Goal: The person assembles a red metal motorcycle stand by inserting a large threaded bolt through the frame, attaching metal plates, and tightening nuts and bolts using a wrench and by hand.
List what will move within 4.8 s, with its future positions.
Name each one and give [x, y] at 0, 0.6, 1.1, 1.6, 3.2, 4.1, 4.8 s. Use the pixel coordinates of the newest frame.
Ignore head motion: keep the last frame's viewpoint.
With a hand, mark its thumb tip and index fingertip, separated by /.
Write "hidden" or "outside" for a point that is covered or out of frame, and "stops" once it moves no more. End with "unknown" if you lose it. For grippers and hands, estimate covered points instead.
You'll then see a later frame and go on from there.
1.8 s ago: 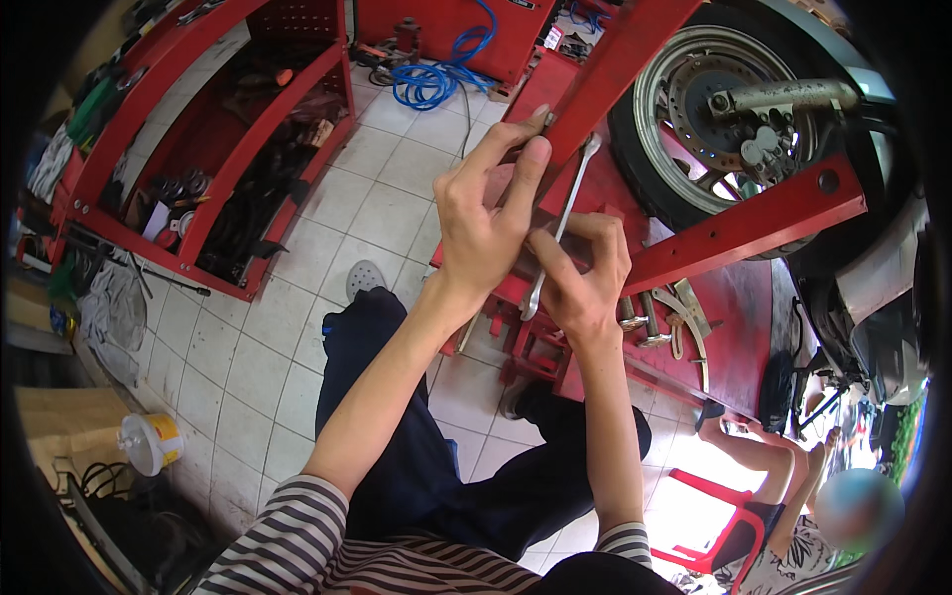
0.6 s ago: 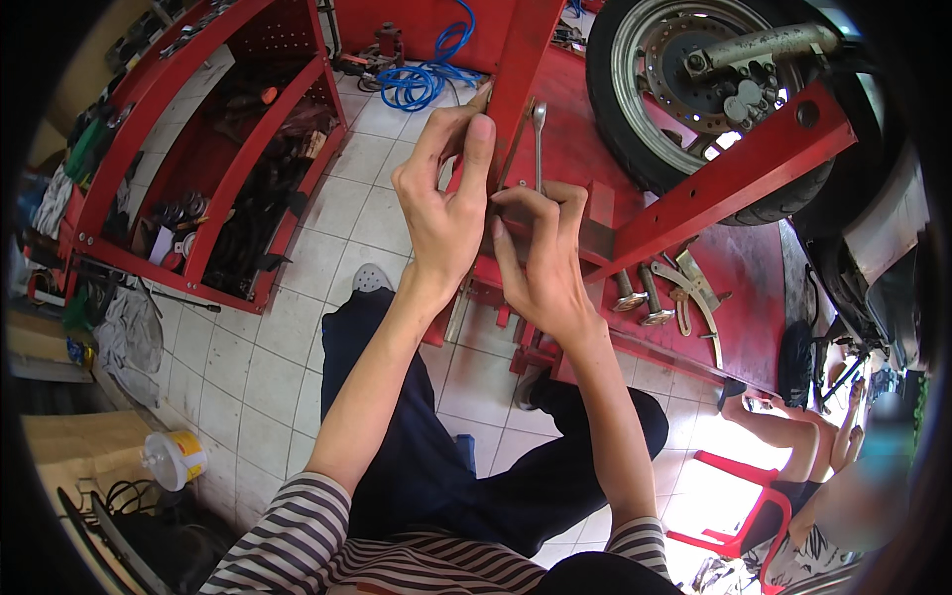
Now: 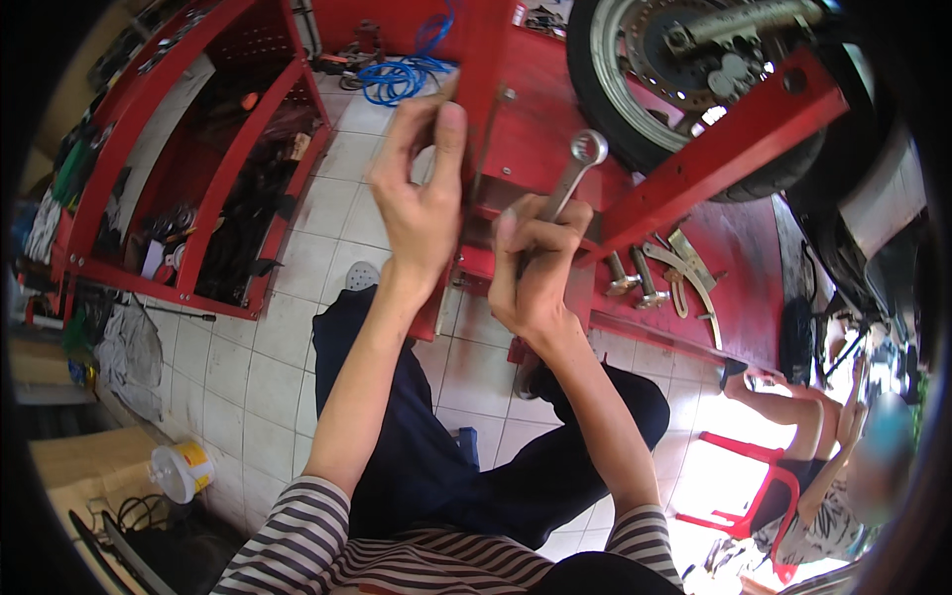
silver combination wrench: [555, 205] [552, 189] [643, 248] [668, 269] [657, 268] stops
long silver threaded bolt: hidden hidden hidden [449, 69] [516, 99] [506, 101] [486, 95]
left hand: [451, 110]/[454, 96] [562, 187]/[565, 171] [605, 267]/[591, 243] [624, 317]/[635, 302] [471, 121]/[461, 93] [469, 116]/[459, 95] [454, 116]/[443, 92]
right hand: [488, 228]/[504, 226] [581, 244]/[573, 235] [712, 243]/[710, 220] [700, 235]/[692, 233] [532, 127]/[548, 98] [529, 106]/[529, 106] [503, 105]/[515, 103]

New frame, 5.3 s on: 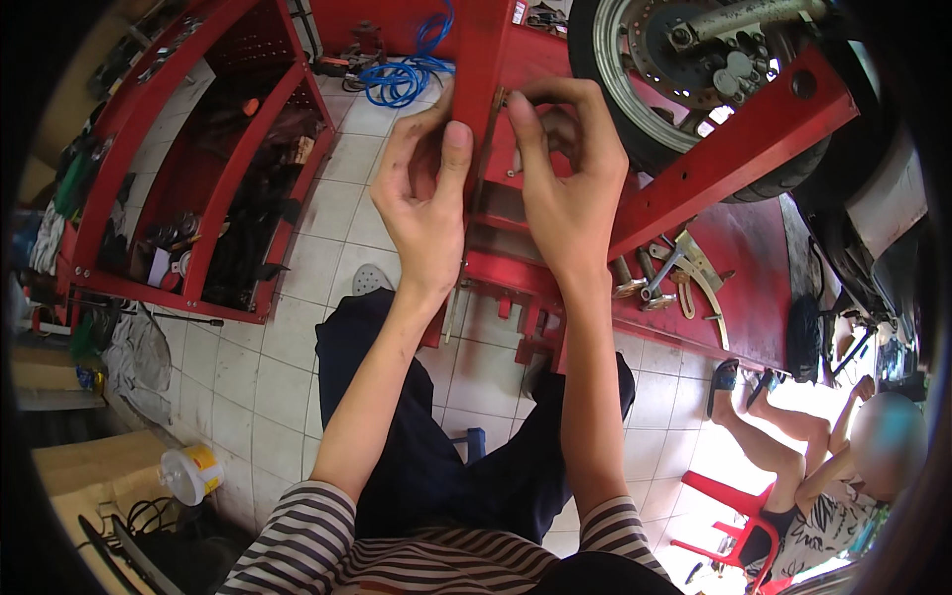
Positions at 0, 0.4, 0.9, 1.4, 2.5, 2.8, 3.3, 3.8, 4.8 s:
small steel hex nut: [506, 98] [508, 106] [508, 143] [507, 173] [662, 261] [678, 285] [682, 296] hidden hidden
left hand: [463, 125]/[457, 104] [465, 127]/[455, 100] [465, 129]/[455, 97] [467, 128]/[457, 102] [445, 123]/[436, 108] [447, 188]/[395, 147] [643, 337]/[665, 325] [578, 227]/[532, 241] [452, 116]/[450, 85]
right hand: [516, 108]/[528, 105] [518, 104]/[526, 94] [522, 167]/[524, 152] [503, 182]/[508, 166] [669, 268]/[673, 257] [683, 294]/[689, 286] [686, 296]/[690, 289] [633, 265]/[658, 257] [524, 115]/[537, 83]

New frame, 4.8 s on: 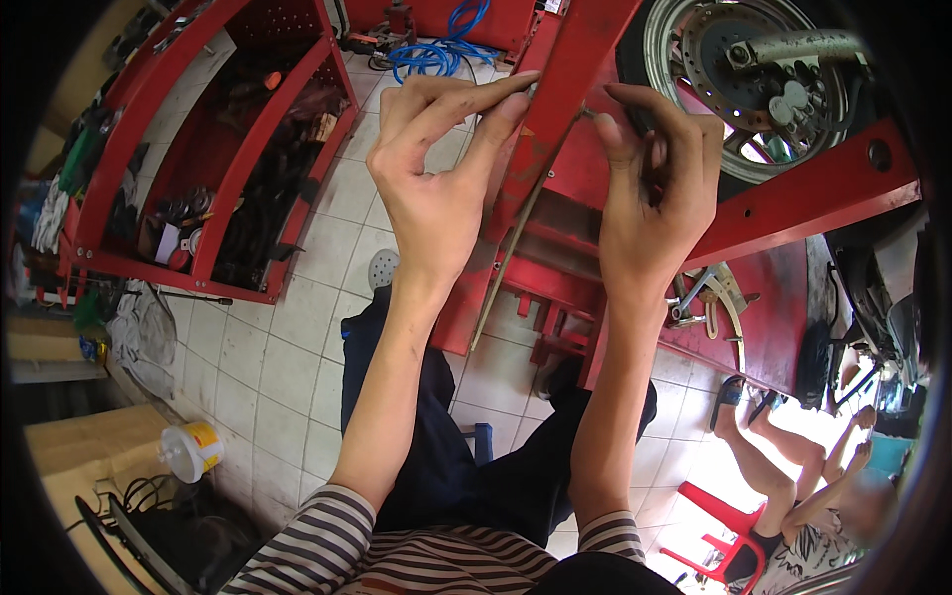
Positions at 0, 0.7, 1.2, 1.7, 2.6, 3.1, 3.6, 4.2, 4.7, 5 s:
small metal washer: [580, 110] [581, 107] [581, 103] [581, 105] [584, 107] [593, 108] [599, 116] [613, 178] [697, 281] [721, 304]
left hand: [515, 113]/[518, 78] [513, 107]/[517, 78] [512, 108]/[518, 82] [586, 182]/[556, 171] [571, 202]/[580, 209] [577, 187]/[600, 182] [587, 196]/[582, 134] [600, 234]/[605, 184] [678, 324]/[689, 272] [680, 336]/[702, 302]
right hand: [595, 124]/[618, 92] [600, 129]/[606, 99] [592, 132]/[605, 100] [592, 134]/[604, 105] [591, 133]/[603, 103] [604, 140]/[607, 108] [611, 142]/[615, 111] [616, 199]/[630, 173] [692, 281]/[710, 268] [723, 317]/[725, 306]

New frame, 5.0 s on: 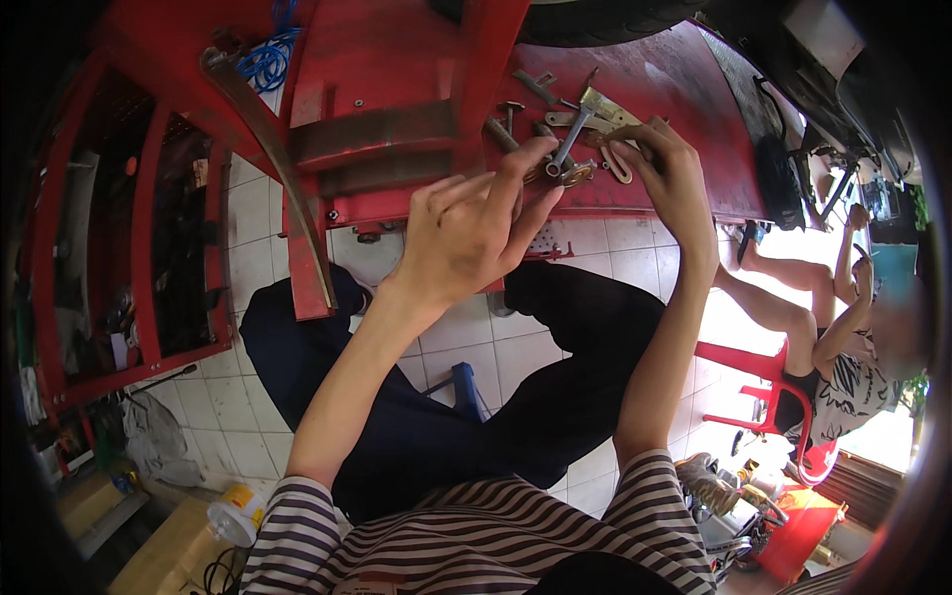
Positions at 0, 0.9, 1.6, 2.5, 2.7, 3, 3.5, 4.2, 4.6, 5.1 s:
curved brass-coloured metal plate: [287, 167] [287, 167] [287, 167] [277, 186] [276, 182] [280, 169] [288, 171] [301, 169] [312, 128] [332, 132]
long silver threaded bolt: [213, 59] hidden [216, 59] [185, 79] [184, 80] [181, 82] [178, 84] [189, 191] [294, 160] [293, 160]
left hand: [546, 193]/[544, 140] [466, 155]/[433, 139] [202, 94]/[196, 76] [203, 68]/[202, 58] [185, 80]/[197, 57] [194, 77]/[194, 66] [185, 82]/[195, 61] [176, 182]/[222, 180] [273, 148]/[306, 151] [270, 147]/[311, 162]
right hand: [618, 154]/[616, 141] [629, 104]/[652, 120] [300, 97]/[311, 59] [251, 68]/[263, 43] [248, 67]/[262, 45] [250, 66]/[271, 43] [257, 70]/[287, 41] [306, 58]/[307, 42] [340, 39]/[346, 23] [332, 61]/[344, 80]

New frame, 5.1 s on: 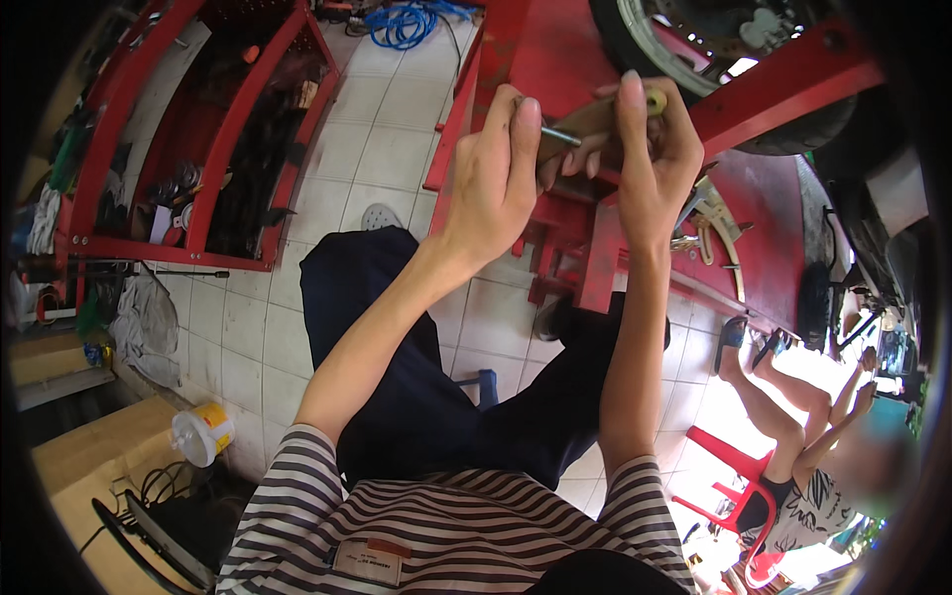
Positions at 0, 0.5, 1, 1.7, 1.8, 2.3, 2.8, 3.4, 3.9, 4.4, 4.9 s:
curved brass-coloured metal plate: [574, 128] [670, 364] [697, 380] [682, 304] [684, 281] [626, 266] [656, 145] hidden [792, 309] [722, 209] [708, 189]
long silver threaded bolt: [556, 134] [551, 324] [643, 342] [619, 295] [616, 281] [545, 267] [475, 130] hidden [689, 66] [689, 181] [684, 226]
left hand: [528, 109]/[538, 139] [542, 294]/[530, 287] [630, 334]/[622, 317] [610, 289]/[605, 277] [606, 275]/[598, 268] [529, 257]/[524, 251] [434, 113]/[442, 112] unknown
right hand: [624, 85]/[608, 99] [773, 390]/[737, 375] [744, 429]/[705, 429] [729, 339]/[718, 325] [733, 317]/[722, 304] [689, 294]/[682, 282] [742, 236]/[766, 220] unknown

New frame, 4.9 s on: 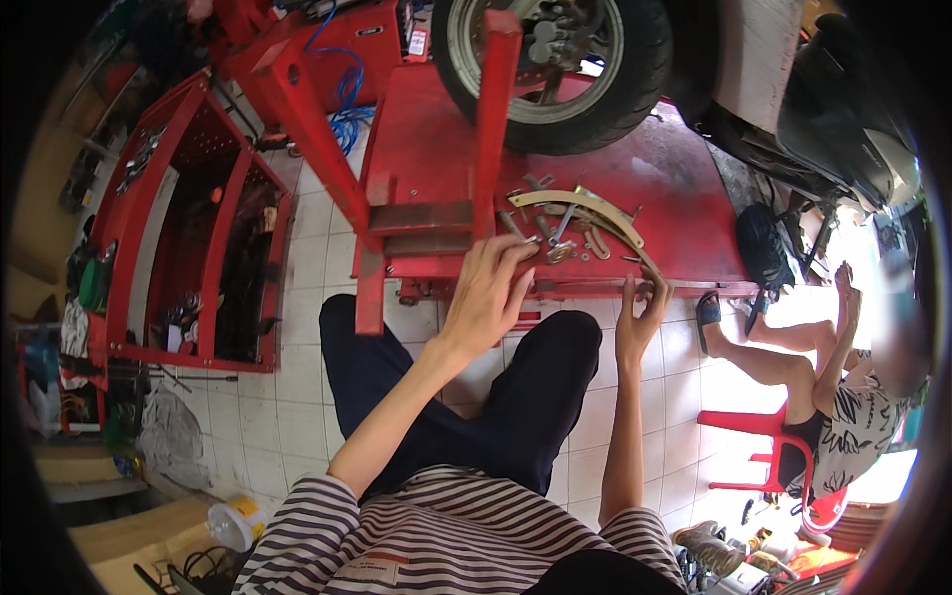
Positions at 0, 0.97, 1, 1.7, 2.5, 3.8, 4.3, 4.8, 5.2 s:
red metal motorcycle stand frame: [424, 226] [419, 226] [421, 225] [419, 219] [419, 234] [403, 249] [392, 258] [395, 239] [403, 231]
left hand: [526, 272]/[524, 249] [359, 124]/[352, 118] [360, 123]/[355, 120] [360, 140]/[357, 141] [349, 182]/[347, 183] [337, 296]/[325, 278] [337, 269]/[317, 263] [328, 194]/[327, 199] [339, 162]/[335, 165]
right hand: [630, 282]/[642, 270] [440, 407]/[440, 405] [440, 407]/[440, 406] [441, 403]/[439, 405] [502, 187]/[551, 133] [463, 257]/[502, 262] [437, 251]/[473, 245] [421, 161]/[460, 123] [431, 120]/[466, 99]

